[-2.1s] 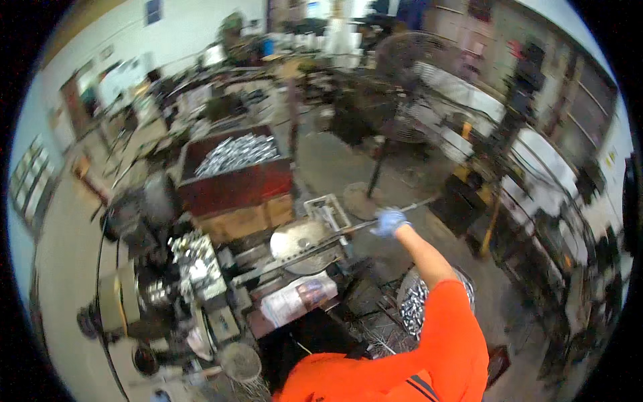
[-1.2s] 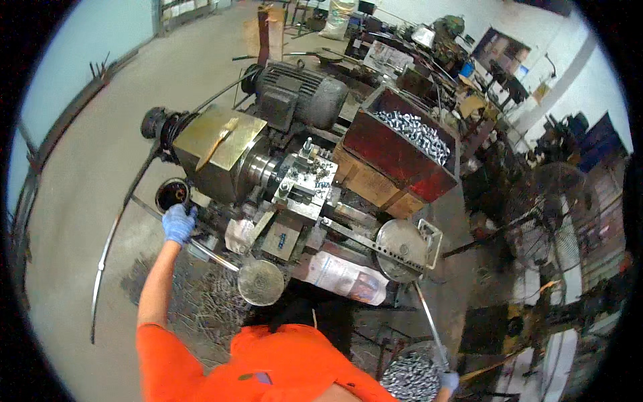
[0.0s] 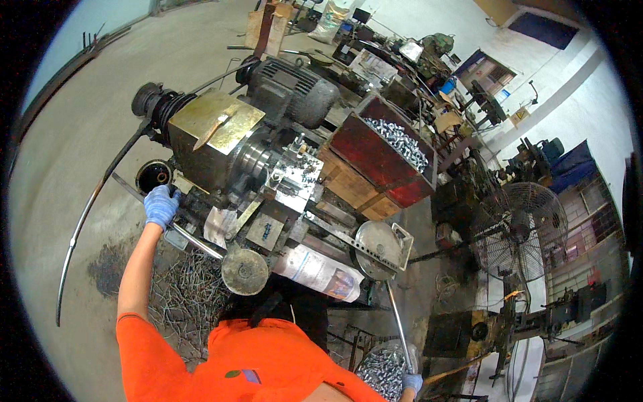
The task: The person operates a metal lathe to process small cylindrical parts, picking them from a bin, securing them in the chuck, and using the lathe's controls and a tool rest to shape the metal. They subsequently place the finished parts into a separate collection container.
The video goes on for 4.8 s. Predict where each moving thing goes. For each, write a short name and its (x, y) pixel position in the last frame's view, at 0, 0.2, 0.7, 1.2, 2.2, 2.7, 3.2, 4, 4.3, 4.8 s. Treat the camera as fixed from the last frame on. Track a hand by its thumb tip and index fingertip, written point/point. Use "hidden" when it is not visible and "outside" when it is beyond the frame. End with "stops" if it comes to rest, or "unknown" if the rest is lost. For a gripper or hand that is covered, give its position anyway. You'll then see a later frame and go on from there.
straight steel feed lever on a disc: (399, 324) (399, 325) (397, 325) (396, 324) (395, 326) (395, 327) (395, 328) (395, 333) (394, 334) (412, 316)
right hand: (406, 370)/(412, 378) (404, 371)/(412, 380) (405, 376)/(410, 381) (402, 374)/(409, 380) (402, 378)/(408, 383) (400, 377)/(406, 382) (396, 381)/(405, 385) (396, 382)/(400, 388) (395, 382)/(398, 387) (405, 329)/(413, 331)

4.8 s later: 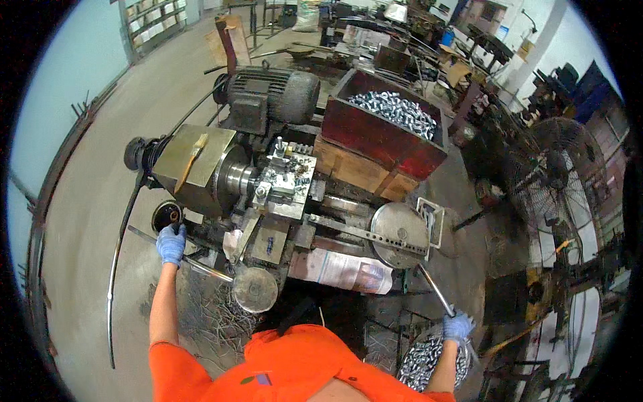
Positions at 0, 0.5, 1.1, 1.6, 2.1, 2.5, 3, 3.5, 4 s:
straight steel feed lever on a disc: (445, 305) (464, 253) (468, 257) stops
long curved collet lever: (117, 251) (117, 251) (117, 251) (117, 251) (119, 263) (114, 257) (138, 259) (132, 268) (132, 268)
lathe carriage with tool block: (286, 185) (299, 187) stops
small cylindrical metal part: hidden (256, 182) (256, 182) (256, 182) (256, 182) (253, 180) (253, 181) (323, 120) hidden
short metal hand tool: hidden hidden (425, 298) (355, 215) (271, 174) (264, 177) (290, 156) (322, 132) (399, 255)
left hand: (183, 227)/(177, 227) (145, 246)/(148, 244) (216, 263)/(212, 264) (189, 261)/(184, 259) (117, 272)/(111, 269) (115, 265)/(111, 267) (146, 282)/(136, 281) (160, 235)/(155, 222) (200, 183)/(196, 172)
right hand: (449, 312)/(458, 312) (449, 257)/(469, 249) (420, 298)/(425, 298) (347, 212)/(358, 215) (264, 178)/(281, 172) (252, 180)/(264, 174) (242, 194)/(263, 182) (316, 136)/(331, 130) (388, 256)/(397, 250)

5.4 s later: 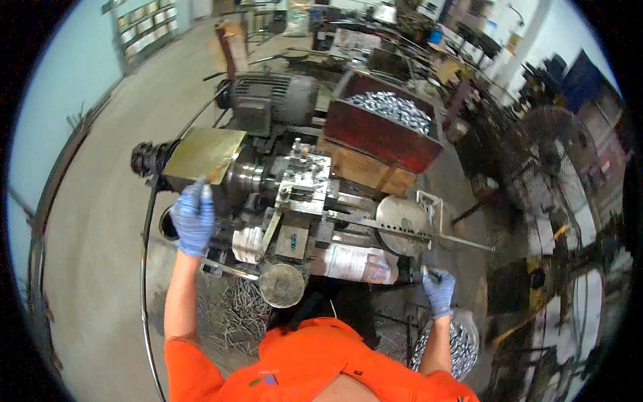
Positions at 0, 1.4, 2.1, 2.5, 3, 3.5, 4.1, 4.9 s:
wooden-handled brush: (204, 184) hidden (201, 164) stops
small cylindrical metal part: hidden (434, 320) (308, 254) (294, 258) (262, 185) (263, 181) stops
left hand: (206, 189)/(206, 181) (162, 220)/(158, 207) (308, 243)/(320, 248) (297, 258)/(291, 259) (132, 286)/(126, 286) (155, 296)/(148, 298) (154, 310)/(148, 314) (158, 333)/(152, 333)
right hand: (423, 270)/(429, 270) (434, 316)/(438, 324) (310, 275)/(315, 266) (293, 279)/(307, 271) (257, 203)/(273, 192) (258, 192)/(273, 180) (251, 189)/(268, 179) (257, 193)/(265, 177)

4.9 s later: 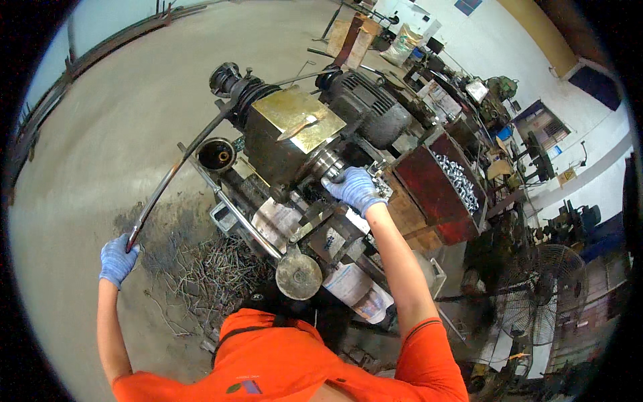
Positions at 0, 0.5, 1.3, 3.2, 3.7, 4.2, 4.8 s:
straight steel feed lever on a disc: (450, 323) (450, 323) (450, 323) (405, 354) stops
long curved collet lever: (161, 189) (137, 155) (149, 161) stops
lathe carriage with tool block: (376, 193) (376, 193) (376, 193) (352, 193) stops
left hand: (136, 246)/(129, 242) (102, 185)/(103, 174) (220, 224)/(216, 216) (232, 173)/(221, 171) stops
right hand: (324, 184)/(336, 175) (322, 182)/(339, 185) (414, 260)/(418, 259) (403, 400)/outside outside (396, 401)/outside outside

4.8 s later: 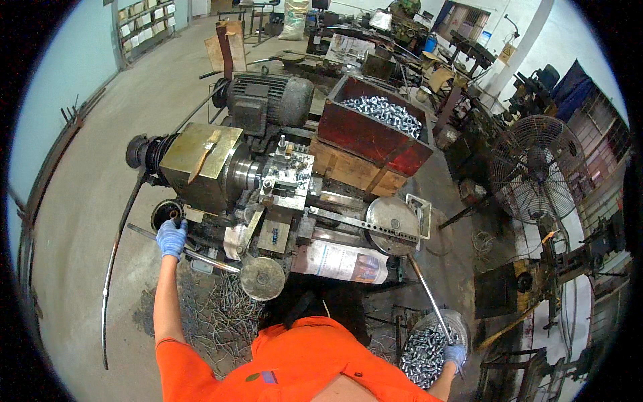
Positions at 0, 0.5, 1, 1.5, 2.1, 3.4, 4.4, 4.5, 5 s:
straight steel feed lever on a disc: (431, 298) (431, 297) (430, 301) (430, 303) (429, 306) (461, 257) stops
long curved collet lever: (114, 251) (114, 251) (114, 251) (114, 251) (114, 251) (114, 251) (114, 251) (114, 251) (128, 250)
short metal hand tool: hidden hidden hidden hidden hidden (423, 282) (351, 206) (307, 190) hidden
left hand: (185, 221)/(178, 224) (184, 222)/(177, 224) (183, 221)/(178, 223) (184, 220)/(178, 222) (182, 222)/(177, 221) (176, 258)/(174, 259) (179, 266)/(175, 264) (149, 252)/(147, 246) (130, 276)/(126, 286)
right hand: (446, 347)/(455, 349) (445, 346)/(455, 349) (444, 348)/(452, 351) (444, 349)/(450, 353) (441, 351)/(449, 354) (418, 282)/(433, 276) (339, 207)/(348, 203) (295, 192)/(307, 183) (243, 192)/(258, 183)

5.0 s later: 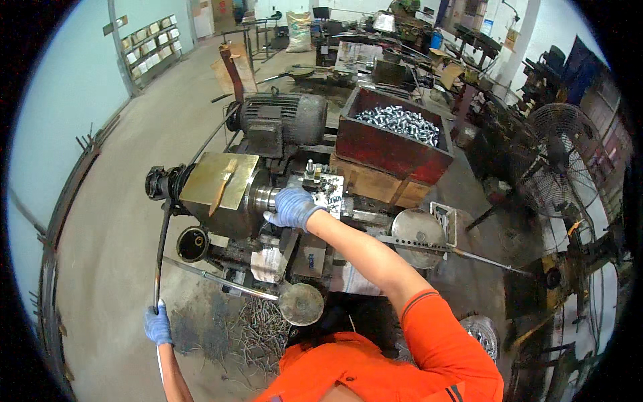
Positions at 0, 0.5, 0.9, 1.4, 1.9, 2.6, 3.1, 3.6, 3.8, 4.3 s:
long curved collet lever: (158, 279) (167, 287) (161, 299) stops
wooden-handled brush: (223, 185) (223, 185) (223, 185) (227, 194) (188, 196) (271, 224) (221, 181) (220, 187) stops
short metal hand tool: hidden hidden hidden (399, 255) (404, 259) (415, 273) (422, 285) (451, 340) hidden hidden
left hand: (161, 302)/(157, 312) (176, 307)/(167, 308) (199, 224)/(181, 205) (224, 209)/(217, 196) (193, 208)/(189, 202) (270, 228)/(268, 223) (214, 206)/(208, 194) (243, 260)/(239, 260) (245, 260)/(242, 262) (243, 259)/(238, 260)
right hand: (270, 217)/(284, 207) (277, 208)/(299, 202) (369, 149)/(381, 130) (388, 255)/(393, 249) (392, 261)/(396, 258) (401, 272)/(406, 270) (412, 284)/(417, 283) (447, 334)/(448, 340) (452, 338)/(459, 340) (448, 338)/(457, 339)

